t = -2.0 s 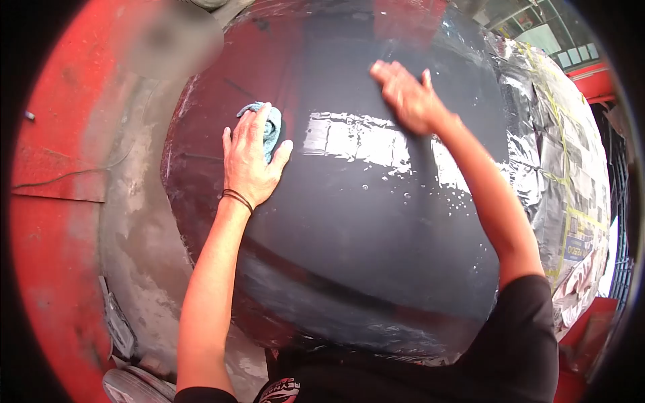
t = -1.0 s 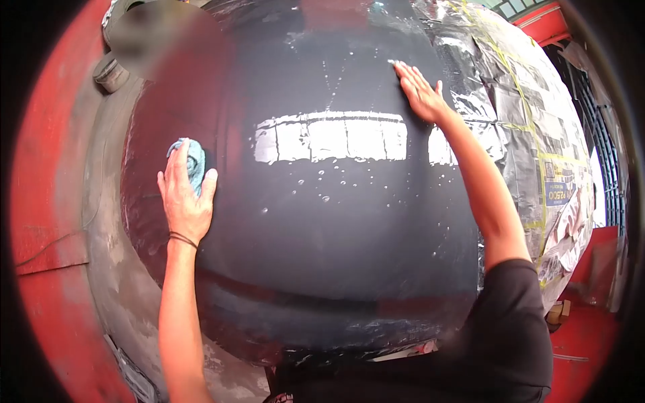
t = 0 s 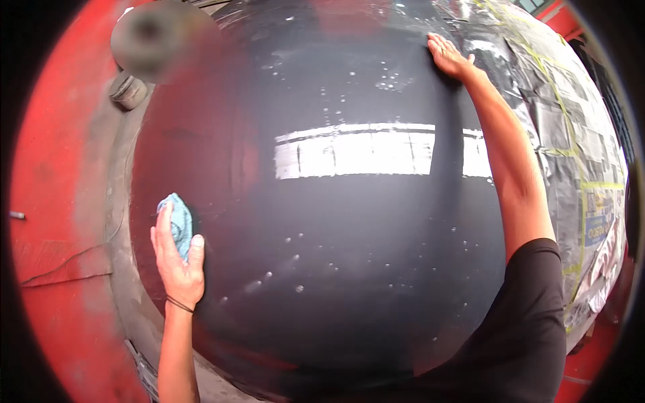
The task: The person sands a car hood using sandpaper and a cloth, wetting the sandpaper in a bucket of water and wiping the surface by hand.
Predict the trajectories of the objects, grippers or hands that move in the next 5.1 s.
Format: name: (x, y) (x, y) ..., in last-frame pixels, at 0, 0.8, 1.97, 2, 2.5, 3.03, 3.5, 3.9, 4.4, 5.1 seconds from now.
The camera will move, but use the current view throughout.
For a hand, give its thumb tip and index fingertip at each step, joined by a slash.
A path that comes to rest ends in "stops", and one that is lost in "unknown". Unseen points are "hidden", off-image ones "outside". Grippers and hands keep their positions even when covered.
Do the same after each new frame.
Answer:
dark gray-green sandpaper piece: hidden hidden (446, 342) (460, 331) hidden hidden hidden hidden hidden hidden
left hand: (197, 238)/(168, 204) (199, 238)/(167, 206) (461, 332)/(460, 291) (470, 317)/(468, 286) (496, 256)/(510, 217) (511, 198)/(511, 164) (539, 215)/(542, 185) (540, 183)/(535, 150) (533, 184)/(531, 150) (462, 123)/(448, 85)
right hand: (429, 43)/(429, 34) (326, 28)/(328, 18) (496, 323)/(465, 314) (511, 319)/(483, 308) (479, 398)/(480, 394) outside outside (523, 345)/(533, 338) stops

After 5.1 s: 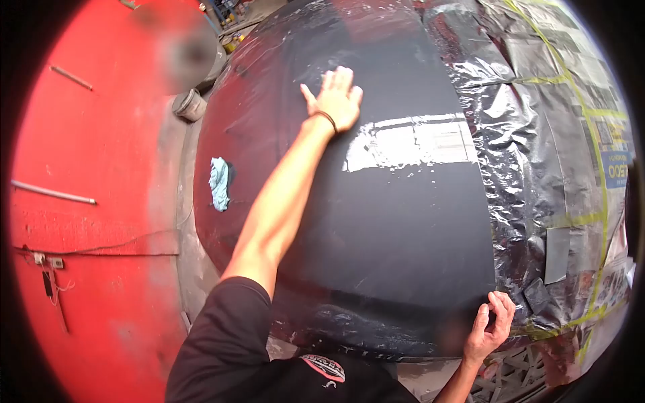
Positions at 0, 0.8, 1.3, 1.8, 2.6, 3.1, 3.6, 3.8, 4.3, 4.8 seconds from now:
left hand: (358, 95)/(349, 74) (302, 100)/(297, 83) (299, 71)/(294, 60) (320, 46)/(316, 36) (418, 47)/(412, 32) (425, 33)/(417, 21) (465, 151)/(458, 117) (475, 223)/(478, 185) (483, 270)/(486, 235) (489, 267)/(482, 234)
right hand: (486, 307)/(491, 296) outside (479, 311)/(493, 293) (474, 313)/(493, 294) (475, 314)/(492, 295) (473, 313)/(492, 295) (477, 319)/(497, 300) (484, 331)/(506, 315) (499, 344)/(515, 335) (494, 344)/(509, 333)

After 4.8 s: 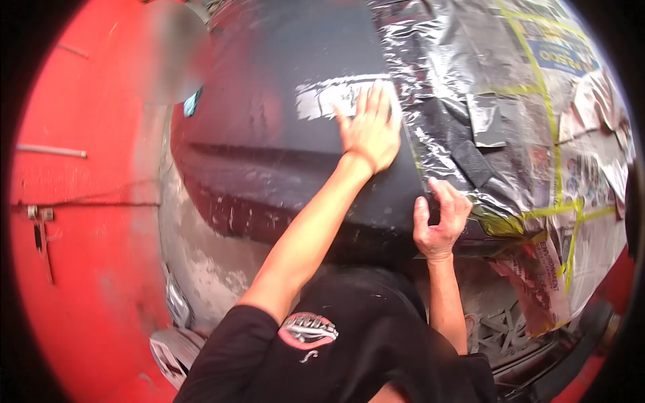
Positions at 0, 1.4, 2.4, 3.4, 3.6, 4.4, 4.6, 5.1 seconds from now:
left hand: (397, 117)/(384, 88) (254, 140)/(246, 116) (254, 85)/(255, 66) (295, 89)/(301, 65) (297, 153)/(313, 126) (371, 156)/(390, 128) (375, 74)/(379, 52) (382, 115)/(391, 87)
right hand: (422, 201)/(433, 181) (427, 184)/(439, 168) (431, 185)/(441, 171) (430, 186)/(441, 174) stops

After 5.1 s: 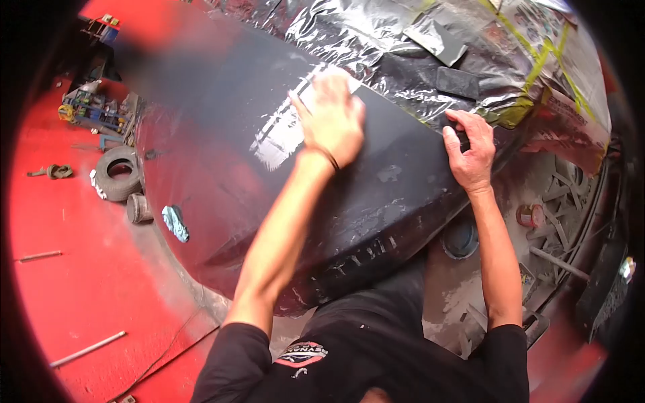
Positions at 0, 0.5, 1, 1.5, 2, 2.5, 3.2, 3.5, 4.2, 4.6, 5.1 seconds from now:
dark gray-green sandpaper piece: hidden (388, 125) (398, 122) (366, 146) (249, 207) hidden hidden hidden hidden hidden hidden
left hand: (355, 105)/(342, 75) (389, 163)/(404, 131) (413, 161)/(425, 128) (396, 180)/(389, 141) (278, 216)/(257, 190) (221, 200)/(203, 183) (252, 146)/(239, 122) (252, 101)/(240, 84) (337, 105)/(318, 77) (330, 72)/(305, 53) (400, 121)/(375, 91)
right hand: (448, 130)/(450, 113) (447, 131)/(450, 113) (448, 131)/(450, 114) (446, 128)/(444, 112) (444, 127)/(444, 110) (443, 129)/(443, 109) (446, 130)/(446, 111) (445, 131)/(445, 110) (443, 137)/(443, 116) (442, 139)/(439, 118) (440, 144)/(437, 121)

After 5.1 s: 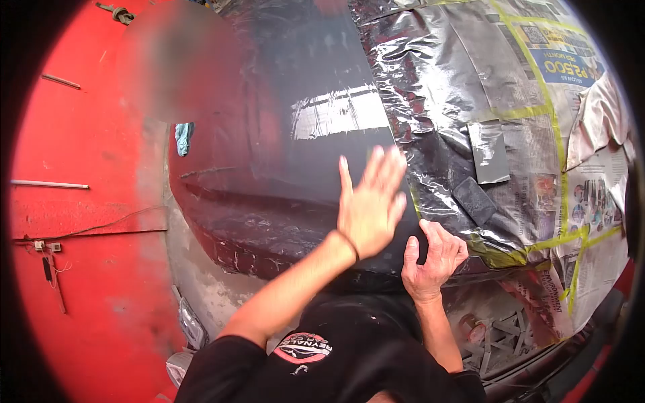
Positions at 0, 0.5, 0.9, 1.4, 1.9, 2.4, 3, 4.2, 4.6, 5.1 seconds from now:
light blue cloth: (183, 138) (183, 138) (183, 138) (183, 123) (253, 105) (405, 120) (202, 120) (193, 131) (184, 141) (183, 143)
dark gray-green sandpaper piece: hidden hidden (356, 220) (352, 202) hidden hidden hidden hidden (238, 192) (210, 184)
left hand: (399, 198)/(399, 159) (404, 205)/(409, 166) (320, 197)/(339, 207) (191, 116)/(182, 115) (252, 107)/(250, 97) (394, 132)/(377, 113) (206, 119)/(195, 118) (197, 134)/(189, 125) (187, 143)/(183, 138) (186, 146)/(181, 140)
right hand: (414, 239)/(425, 222) (415, 239)/(429, 221) (351, 216)/(339, 182) (357, 209)/(346, 174) (343, 138)/(352, 106) (343, 179)/(349, 155) (303, 128)/(291, 106) (239, 166)/(221, 162) (247, 191)/(230, 190) (218, 183)/(201, 181)

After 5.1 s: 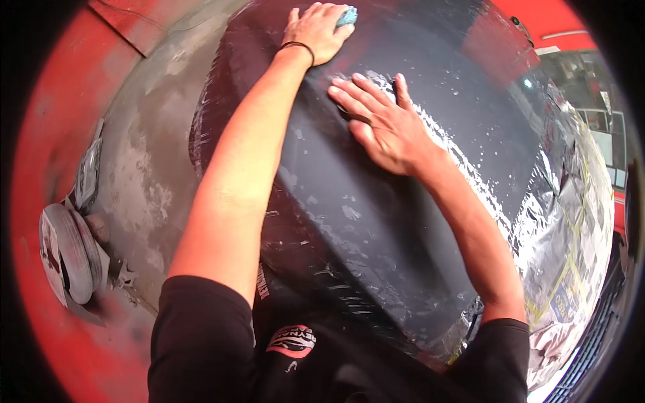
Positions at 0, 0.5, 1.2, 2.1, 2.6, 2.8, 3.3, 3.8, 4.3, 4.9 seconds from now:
light blue cloth: (347, 17) (346, 18) (348, 17) outside stops
dark gray-green sandpaper piece: (348, 111) (388, 81) (429, 55) (436, 21) (451, 15) (462, 19) (486, 28) (507, 54) (516, 65) (528, 86)
left hand: (351, 25)/(348, 11) (348, 27)/(344, 7) (348, 27)/(344, 5) outside stops
right hand: (359, 124)/(337, 91) (391, 109)/(377, 77) (430, 57)/(422, 35) (436, 24)/(432, 9) (449, 15)/(451, 7) (459, 26)/(458, 17) (481, 25)/(484, 19) (504, 53)/(507, 47) (513, 63)/(516, 59) (526, 82)/(529, 78)

